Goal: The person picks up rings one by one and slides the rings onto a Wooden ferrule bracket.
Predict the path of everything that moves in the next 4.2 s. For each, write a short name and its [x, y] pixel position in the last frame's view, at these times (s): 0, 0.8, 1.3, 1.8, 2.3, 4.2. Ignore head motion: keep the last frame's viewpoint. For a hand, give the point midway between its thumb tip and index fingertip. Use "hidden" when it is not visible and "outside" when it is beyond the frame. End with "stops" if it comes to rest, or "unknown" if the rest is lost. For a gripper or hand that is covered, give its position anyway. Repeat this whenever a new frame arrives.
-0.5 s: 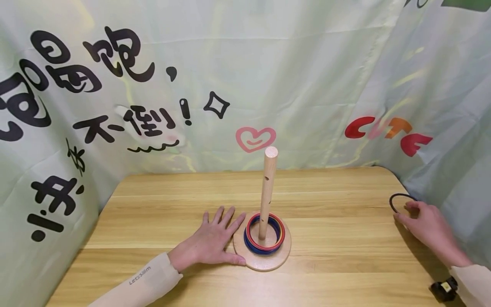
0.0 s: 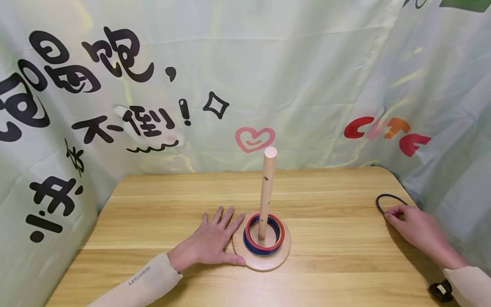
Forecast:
blue plastic ring: [392, 206] [332, 237] [314, 238] [295, 190] [270, 181] [265, 232]
right hand: [392, 216] [340, 229] [327, 221] [314, 171] [286, 168] [280, 221]

